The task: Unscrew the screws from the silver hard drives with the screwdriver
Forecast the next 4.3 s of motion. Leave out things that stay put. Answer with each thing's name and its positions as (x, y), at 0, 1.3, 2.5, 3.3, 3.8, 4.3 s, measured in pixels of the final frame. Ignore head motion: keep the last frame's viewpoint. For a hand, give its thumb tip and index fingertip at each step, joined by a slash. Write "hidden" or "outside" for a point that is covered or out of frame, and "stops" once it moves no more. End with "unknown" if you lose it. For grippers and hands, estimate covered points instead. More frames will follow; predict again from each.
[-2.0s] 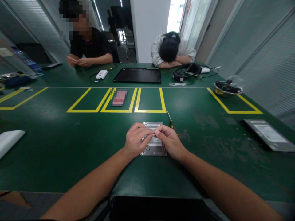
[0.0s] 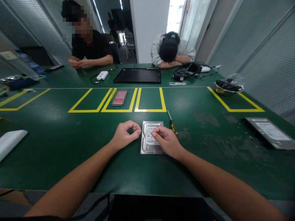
yellow and black screwdriver: (172, 125) (172, 125) (171, 120) (175, 109) (159, 111) (146, 117)
left hand: (140, 131)/(139, 131) (142, 136)/(144, 137) (142, 136)/(142, 137) stops
right hand: (152, 133)/(153, 136) (152, 135)/(152, 137) (172, 128)/(171, 126) (178, 108)/(185, 102) (164, 102)/(162, 98) (144, 115)/(144, 110)

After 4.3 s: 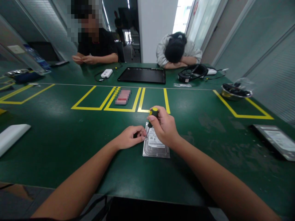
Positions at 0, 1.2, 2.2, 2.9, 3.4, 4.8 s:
yellow and black screwdriver: (152, 119) (146, 122) (146, 124) stops
right hand: (150, 117)/(150, 111) (142, 123)/(142, 116) (146, 121)/(142, 118) stops

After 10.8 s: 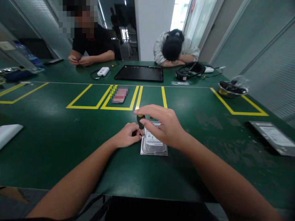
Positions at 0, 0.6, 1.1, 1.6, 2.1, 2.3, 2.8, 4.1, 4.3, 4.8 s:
right hand: (144, 120)/(135, 116) (142, 121)/(139, 116) (144, 119)/(138, 117) (146, 119)/(139, 120) (144, 120)/(137, 119) (141, 121)/(140, 118) (143, 120)/(140, 117) (142, 122)/(137, 118) stops

